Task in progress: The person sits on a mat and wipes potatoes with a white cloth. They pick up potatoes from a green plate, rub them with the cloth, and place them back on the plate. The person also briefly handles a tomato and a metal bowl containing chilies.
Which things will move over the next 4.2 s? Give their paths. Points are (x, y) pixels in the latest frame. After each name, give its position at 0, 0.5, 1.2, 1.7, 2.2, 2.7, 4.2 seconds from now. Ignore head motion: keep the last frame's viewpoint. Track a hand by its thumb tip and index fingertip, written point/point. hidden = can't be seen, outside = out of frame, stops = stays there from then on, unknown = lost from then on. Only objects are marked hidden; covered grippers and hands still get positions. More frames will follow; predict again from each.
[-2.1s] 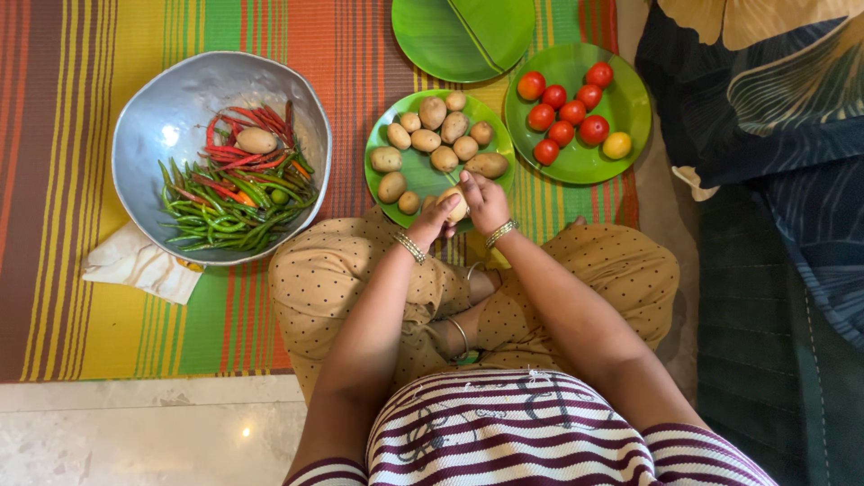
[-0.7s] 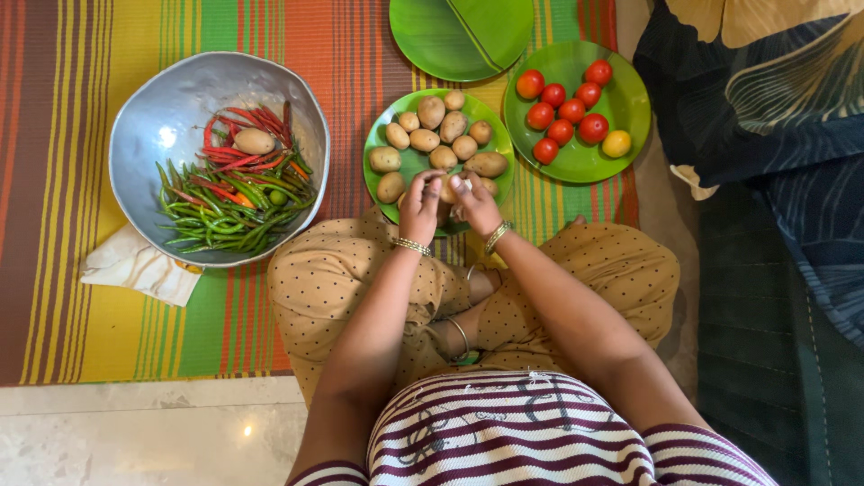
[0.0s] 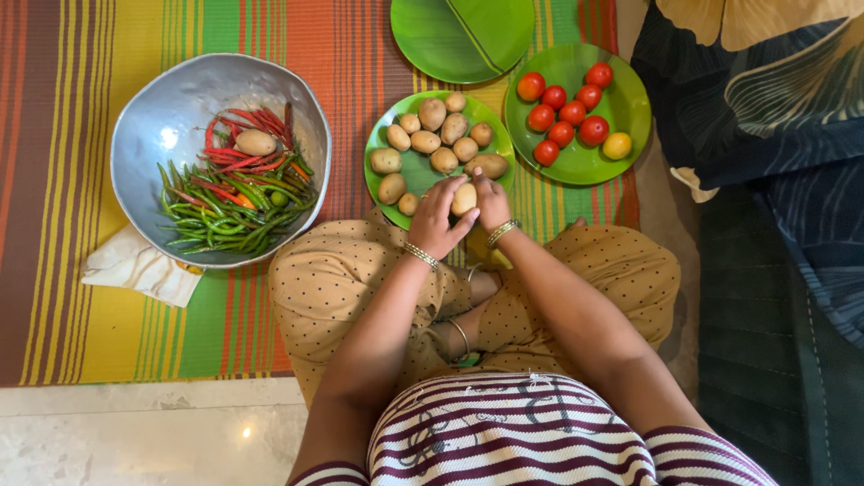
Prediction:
round pale potato: (463, 198) (455, 189) (441, 191) (434, 190) (450, 196) (446, 191) (453, 204)
small white wiping cloth: hidden hidden (471, 186) (462, 193) hidden hidden (490, 192)
left hand: (478, 210)/(463, 176) (447, 194)/(436, 166) (460, 202)/(436, 170) (438, 202)/(435, 171) (451, 211)/(446, 166) (443, 205)/(439, 170) (463, 211)/(444, 187)
right hand: (474, 179)/(471, 175) (476, 171)/(468, 189) (458, 179)/(461, 194) (448, 189)/(450, 195) (444, 192)/(447, 189) (458, 182)/(456, 179) (484, 186)/(480, 191)

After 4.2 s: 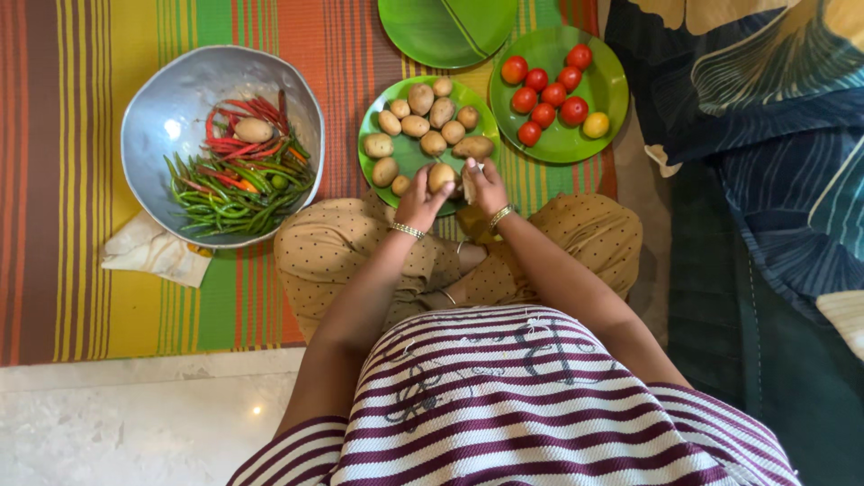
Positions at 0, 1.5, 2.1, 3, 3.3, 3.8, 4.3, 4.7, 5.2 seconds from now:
round pale potato: (440, 178) (419, 147) (414, 150) (424, 135) stops
oblong tan potato: (252, 130) (252, 130) (252, 130) (252, 130) (252, 130) (261, 128) (267, 128) (228, 167) (430, 240)
small white wiping cloth: (478, 167) (472, 162) (466, 163) (464, 164) (462, 165) (459, 168) (490, 165) (511, 171) (549, 260)
left hand: (450, 184)/(432, 162) (428, 162)/(409, 138) (429, 166)/(411, 137) (424, 161)/(395, 127) (422, 159)/(392, 126) (282, 115)/(256, 98) (286, 142)/(253, 132) (233, 191)/(230, 163) (399, 222)/(408, 191)
right hand: (471, 162)/(468, 167) (466, 167)/(464, 161) (459, 168)/(455, 167) (456, 171)/(453, 169) (456, 171)/(453, 168) (450, 172)/(451, 173) (483, 174)/(481, 167) (499, 180)/(499, 171) (558, 266)/(561, 252)

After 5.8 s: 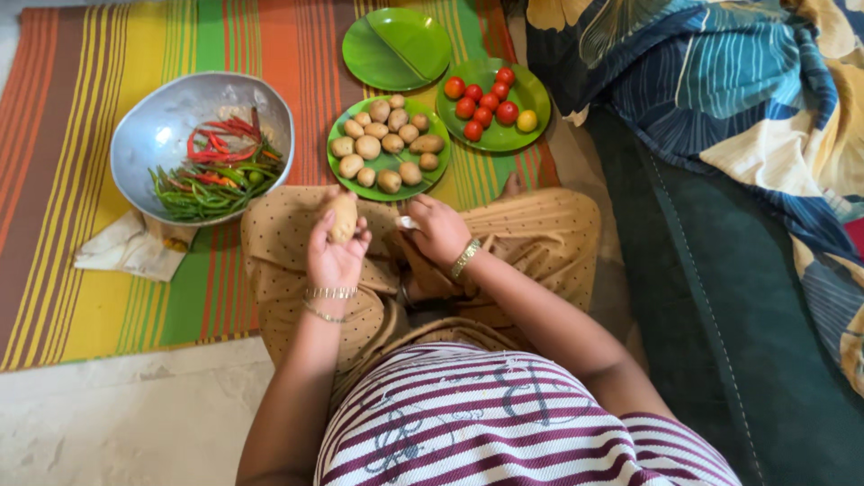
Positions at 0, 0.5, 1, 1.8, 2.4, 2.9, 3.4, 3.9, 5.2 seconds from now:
oblong tan potato: (342, 217) (335, 166) (361, 154) (378, 155) (397, 151) (396, 148) (396, 151) (409, 155) (407, 150)
small white wiping cloth: (406, 223) (404, 248) (398, 181) (402, 173) (411, 157) (424, 140) (416, 148) (428, 152) (426, 149)
left hand: (329, 215)/(334, 190) (316, 164)/(326, 154) (337, 152)/(358, 152) (357, 142)/(379, 142) (380, 142)/(388, 125) (405, 155)/(385, 135) (403, 156)/(392, 137) (404, 161)/(403, 141) (397, 152)/(404, 143)
right hand: (410, 227)/(408, 216) (408, 251)/(404, 239) (395, 187)/(393, 174) (413, 149)/(401, 150) (392, 157)/(399, 150) (412, 132)/(407, 140) (406, 137)/(406, 148) (423, 124)/(419, 140) (432, 121)/(425, 136)

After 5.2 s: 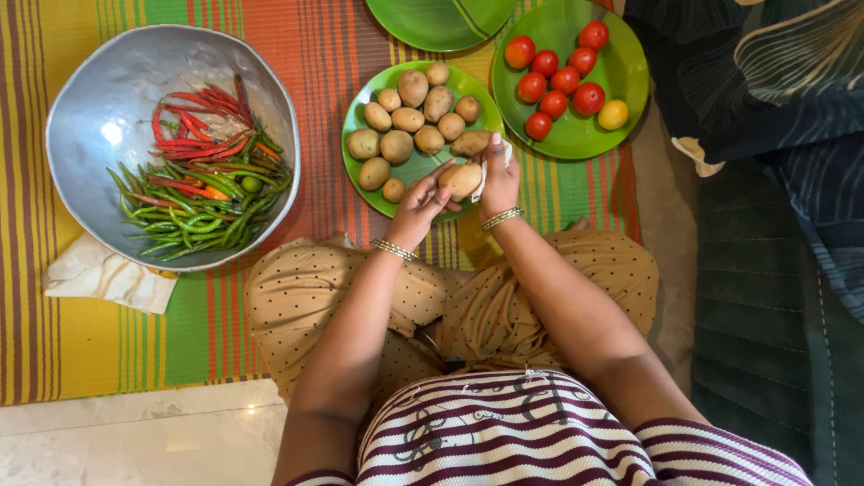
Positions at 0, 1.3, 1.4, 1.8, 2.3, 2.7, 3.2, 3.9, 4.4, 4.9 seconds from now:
oblong tan potato: (460, 181) (431, 187) (430, 188) (438, 190) (447, 192) (449, 200) (442, 207) (413, 208) (407, 213) (387, 205)
small white wiping cloth: (485, 175) (453, 222) (453, 224) (451, 225) (460, 226) (461, 217) (469, 194) (447, 197) (452, 206) (429, 200)
left hand: (448, 189)/(455, 165) (442, 190)/(412, 154) (437, 192)/(407, 155) (445, 188)/(431, 162) (463, 205)/(451, 188) (467, 207)/(466, 211) (443, 199)/(455, 212) (406, 199)/(422, 190) (395, 204)/(431, 199) (371, 202)/(398, 188)
right hand: (499, 137)/(483, 154) (450, 176)/(428, 156) (447, 181)/(423, 166) (449, 175)/(437, 185) (454, 161)/(442, 176) (469, 153)/(462, 174) (495, 144)/(475, 150) (468, 193)/(465, 173) (465, 208)/(482, 172) (424, 263)/(411, 225)

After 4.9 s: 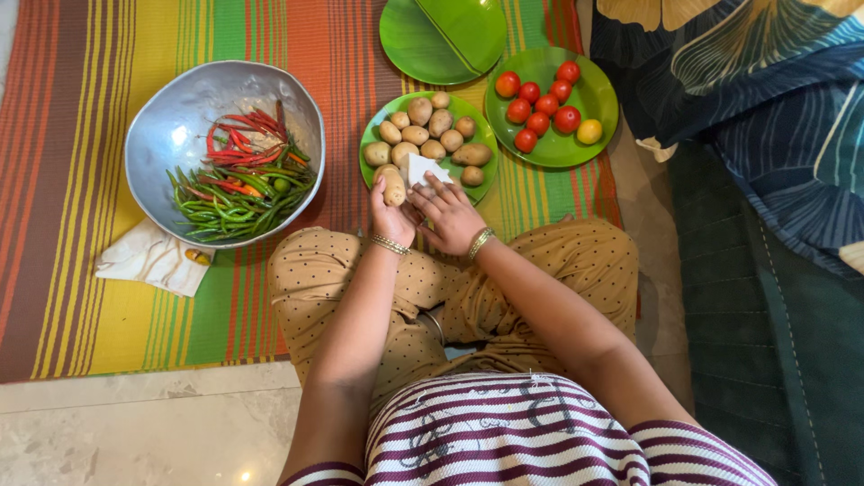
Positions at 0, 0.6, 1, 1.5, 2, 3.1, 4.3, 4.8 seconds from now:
oblong tan potato: (391, 186) (415, 191) (423, 198) (433, 195) (445, 191) (436, 199) (433, 189) (438, 177)
small white wiping cloth: (425, 171) (436, 183) (449, 181) (428, 186) (453, 186) (451, 183) (442, 168) (449, 163)
left hand: (378, 180)/(402, 174) (404, 180)/(425, 174) (431, 193)/(435, 192) (424, 193)/(436, 198) (430, 188)/(451, 208) (448, 206)/(441, 202) (416, 175)/(434, 187) (437, 190)/(432, 162)
right hand: (422, 229)/(410, 192) (440, 203)/(440, 172) (462, 186)/(461, 174) (430, 225)/(436, 173) (439, 201)/(453, 174) (450, 187)/(456, 193) (447, 168)/(443, 177) (443, 168)/(439, 171)

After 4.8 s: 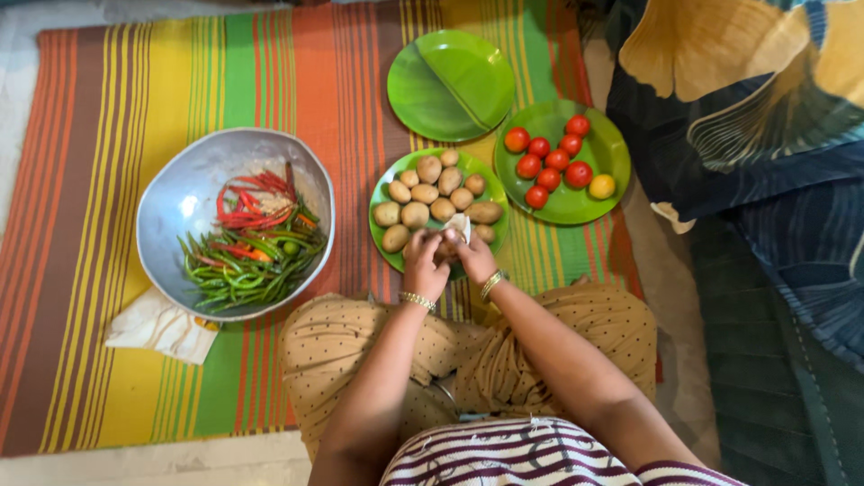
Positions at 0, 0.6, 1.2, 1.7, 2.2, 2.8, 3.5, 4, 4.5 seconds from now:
oblong tan potato: (447, 243) (439, 233) (435, 226) (430, 229) (434, 235) (429, 236) stops
left hand: (446, 258)/(442, 231) (443, 242)/(433, 219) (436, 237)/(428, 216) (428, 239)/(409, 214) (418, 239)/(416, 218) (425, 241)/(434, 223) (420, 245)/(430, 232) stops
right hand: (452, 233)/(447, 233) (460, 224)/(450, 230) (452, 225)/(445, 238) (438, 239)/(441, 225) (436, 246)/(439, 228) (431, 253)/(437, 230) (428, 264)/(430, 238) stops

